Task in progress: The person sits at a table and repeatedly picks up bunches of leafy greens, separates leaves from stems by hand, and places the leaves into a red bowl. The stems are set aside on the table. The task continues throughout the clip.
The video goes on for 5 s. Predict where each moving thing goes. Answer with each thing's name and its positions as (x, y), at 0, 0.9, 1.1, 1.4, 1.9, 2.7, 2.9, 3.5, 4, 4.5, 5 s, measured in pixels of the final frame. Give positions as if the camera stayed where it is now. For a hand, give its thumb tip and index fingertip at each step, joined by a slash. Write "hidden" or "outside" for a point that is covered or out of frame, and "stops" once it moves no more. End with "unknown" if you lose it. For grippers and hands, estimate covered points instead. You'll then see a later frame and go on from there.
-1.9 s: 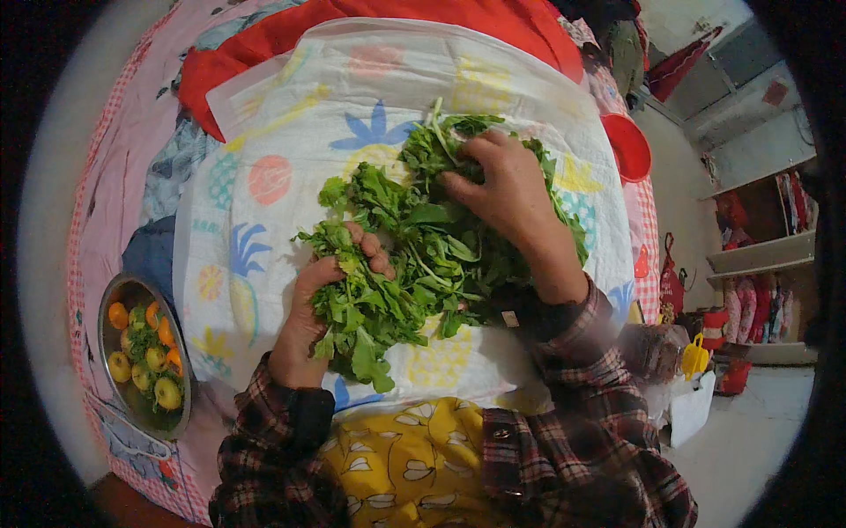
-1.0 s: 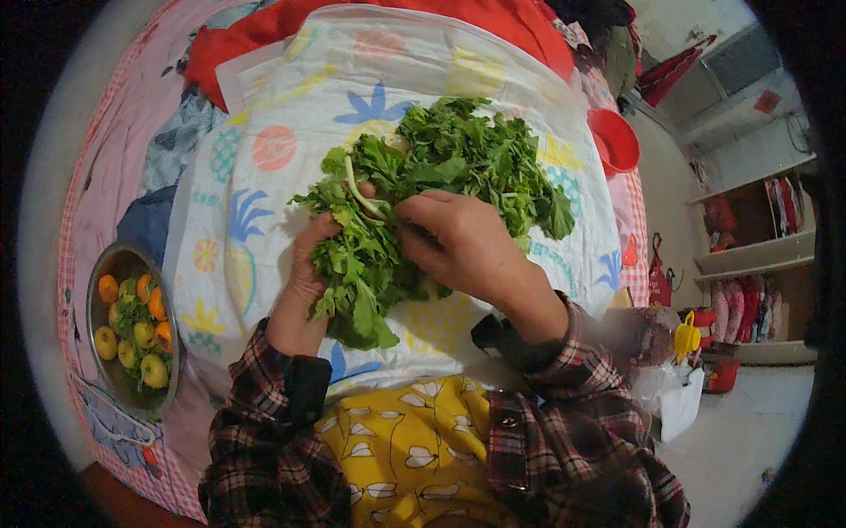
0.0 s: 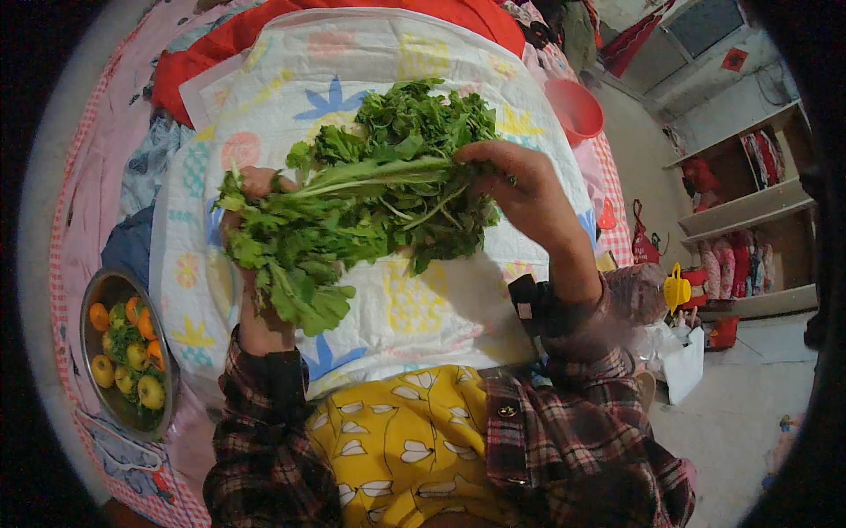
bunch of leafy greens: (293, 246) (330, 260) (309, 259) (268, 273) (328, 266) (325, 263) (328, 276) (340, 275) (336, 279) (339, 271) (319, 268)
left hand: (236, 203)/(251, 188) (298, 203)/(342, 170) (250, 207)/(287, 166) (206, 215)/(221, 192) (296, 217)/(336, 173) (286, 225)/(320, 193) (295, 234)/(336, 208) (313, 242)/(343, 188) (320, 242)/(344, 192) (309, 226)/(337, 188) (274, 228)/(308, 197)
right hand: (485, 187)/(466, 160) (408, 218)/(380, 198) (428, 215)/(409, 197) (424, 198)/(411, 173) (466, 125)/(457, 112) (469, 203)/(466, 201) (411, 249)/(415, 240) (430, 251)/(439, 246) (363, 240)/(372, 221) (354, 209)/(357, 191) (339, 186)/(327, 165)

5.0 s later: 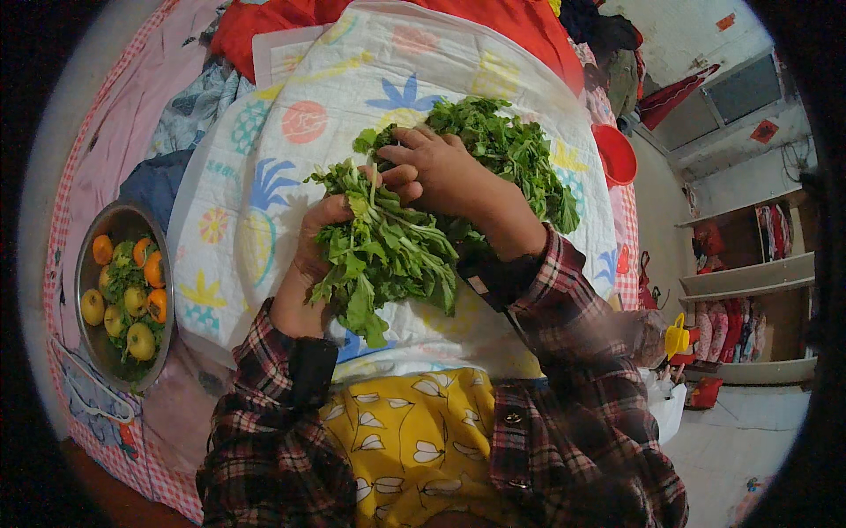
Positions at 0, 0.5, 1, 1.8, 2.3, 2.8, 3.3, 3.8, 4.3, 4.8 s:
bunch of leafy greens: (377, 251) (387, 250) (386, 253) (378, 254) (379, 263) (381, 261) (375, 256) (365, 257) (343, 250) (336, 257)
left hand: (342, 200)/(379, 178) (361, 192)/(397, 186) (363, 197)/(412, 172) (332, 200)/(370, 176) (332, 218)/(366, 196) (350, 213)/(398, 191) (341, 214)/(378, 187) (327, 215)/(367, 187) (300, 176)/(322, 184) (295, 181)/(325, 156)
right hand: (400, 177)/(391, 153) (500, 139)/(499, 118) (461, 181)/(474, 157) (501, 277)/(488, 259) (494, 195)/(489, 178) (506, 153)/(506, 154) (437, 236)/(443, 217) (440, 170)/(447, 168) (413, 164)/(421, 158) (399, 227)/(384, 201)

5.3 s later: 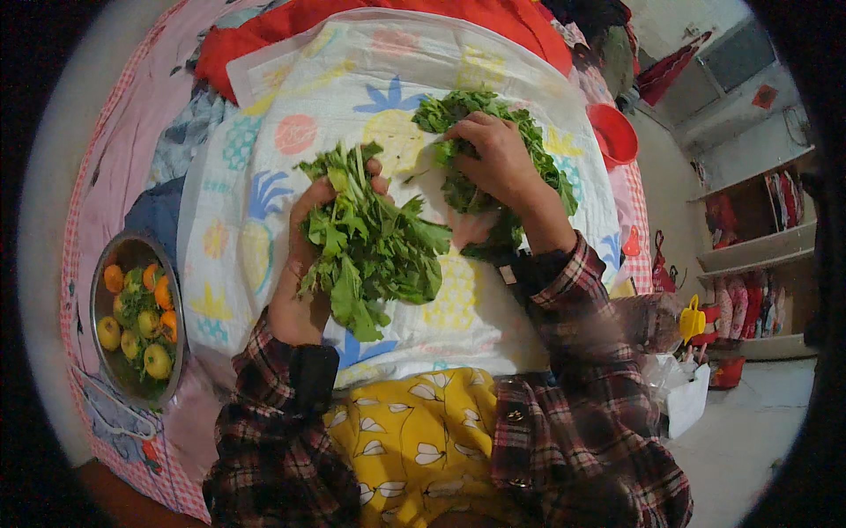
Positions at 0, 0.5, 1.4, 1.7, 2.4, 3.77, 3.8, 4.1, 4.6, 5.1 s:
bunch of leafy greens: (368, 240) (363, 265) (363, 237) (372, 233) (378, 239) (381, 248) (380, 248) (381, 239) (378, 214) (376, 236)
left hand: (323, 180)/(373, 164) (319, 204)/(354, 185) (311, 185)/(364, 168) (328, 178)/(371, 163) (334, 182)/(376, 168) (367, 181)/(388, 163) (370, 179)/(388, 160) (374, 169)/(391, 151) (353, 162)/(370, 136) (366, 177)/(382, 159)
right hand: (459, 161)/(453, 140) (484, 161)/(491, 147) (470, 167)/(475, 156) (493, 148)/(494, 129) (554, 170)/(555, 141) (390, 200)/(399, 195) (388, 202)/(398, 197) (376, 235)/(398, 174) (383, 216)/(400, 170) (393, 217)/(395, 184)

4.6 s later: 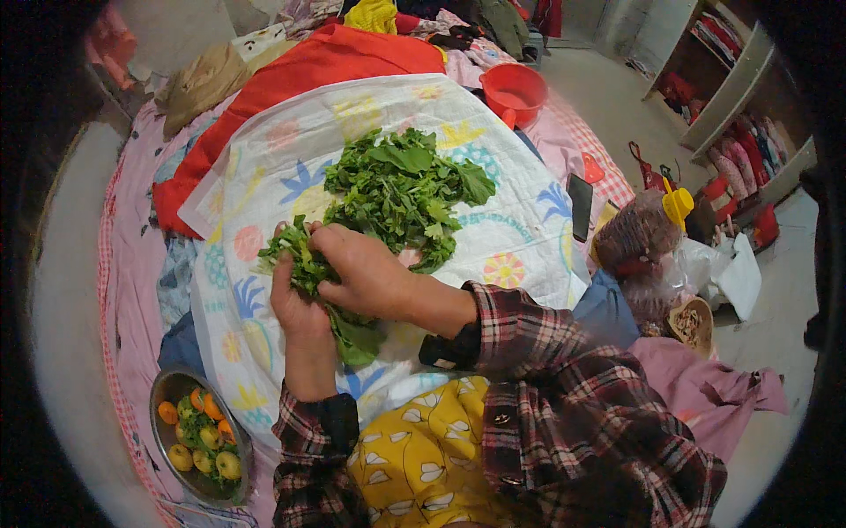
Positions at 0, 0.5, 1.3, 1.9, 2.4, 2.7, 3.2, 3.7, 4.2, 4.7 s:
red plastic scoop bowl with handle: (514, 92) (514, 92) (514, 92) (514, 89) (514, 88) (514, 88) (510, 93) (468, 43) (257, 176) (274, 211)
bunch of leafy greens: (321, 281) (326, 299) (319, 309) (317, 317) (316, 315) (318, 313) (321, 316) (322, 307) (282, 313) (258, 236)
left hand: (283, 253)/(290, 225) (297, 259)/(308, 237) (274, 277)/(285, 253) (270, 290)/(281, 264) (276, 286)/(287, 263) (276, 287)/(287, 267) (275, 287)/(289, 261) (286, 278)/(294, 256) (231, 290)/(244, 240) (229, 188)/(238, 189)
right hand: (322, 281)/(315, 241) (325, 279)/(315, 254) (512, 63)/(504, 65) (507, 128)/(500, 136) (511, 121)/(504, 128) (501, 127)/(492, 138) (530, 117)/(528, 120) (544, 88)/(538, 85) (418, 142)/(411, 141) (389, 166)/(387, 169)

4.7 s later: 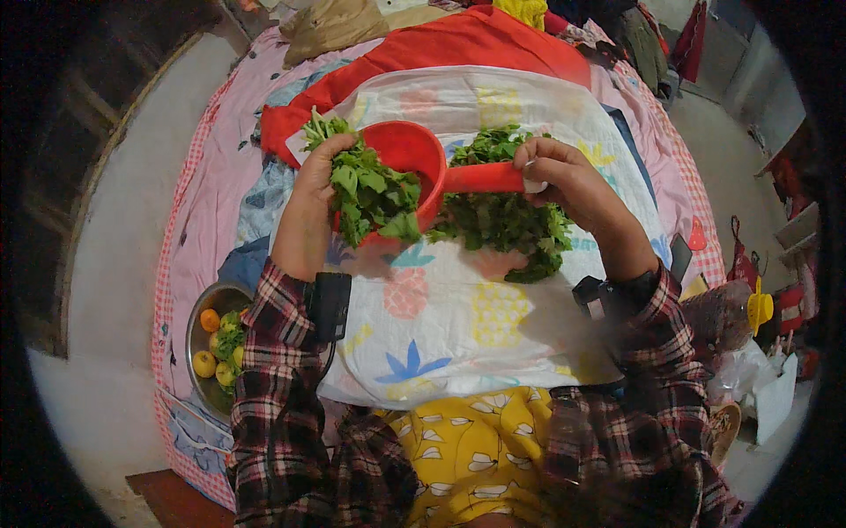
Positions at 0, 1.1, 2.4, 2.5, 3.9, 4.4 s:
red plastic scoop bowl with handle: (397, 172) (376, 172) (374, 161) stops
bunch of leafy greens: (368, 187) (374, 185) (374, 167) stops
small leafy green sprig: hidden hidden hidden hidden (520, 221) (479, 246)
left hand: (352, 133)/(360, 136) (359, 162)/(363, 154) (478, 261)/(483, 230) (473, 268)/(482, 239) (465, 262)/(472, 257) (451, 240)/(457, 229)
right hand: (527, 168)/(523, 169) (514, 142)/(504, 140) (572, 227)/(562, 205) (565, 230)/(556, 208) (537, 209)/(534, 205) (505, 233)/(500, 226)

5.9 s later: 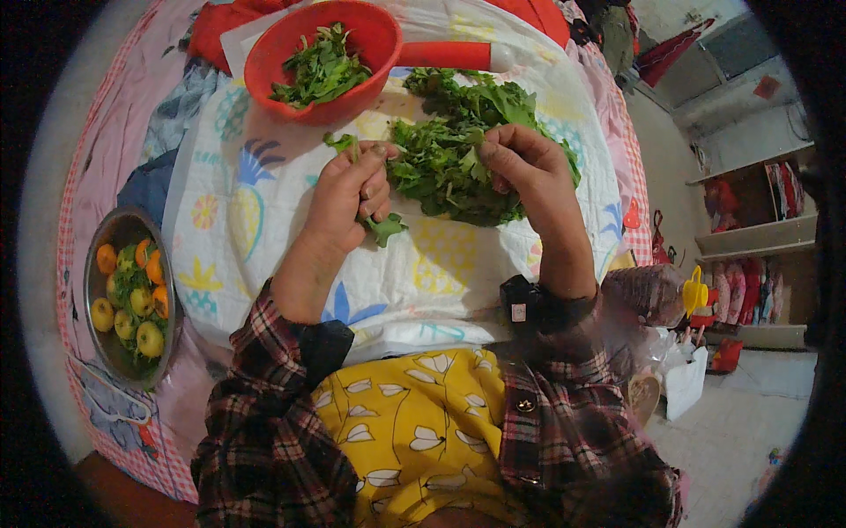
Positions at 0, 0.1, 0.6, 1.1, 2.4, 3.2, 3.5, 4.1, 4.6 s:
leafy green stalk with pale stem: hidden hidden hidden hidden (457, 135) (450, 124) (510, 108) (461, 172) (417, 204)
left hand: (375, 148)/(390, 151) (375, 146)/(387, 147) (394, 163)/(395, 158) (377, 151)/(385, 140) (358, 140)/(374, 144) (369, 149)/(381, 151) (373, 150)/(382, 158) (388, 151)/(415, 160) (375, 152)/(394, 158)
right hand: (480, 152)/(481, 150) (475, 147)/(475, 141) (426, 147)/(422, 124) (483, 109)/(475, 108) (491, 141)/(488, 127) (459, 156)/(455, 145) (496, 120)/(498, 121) (479, 186)/(463, 164) (471, 224)/(437, 209)

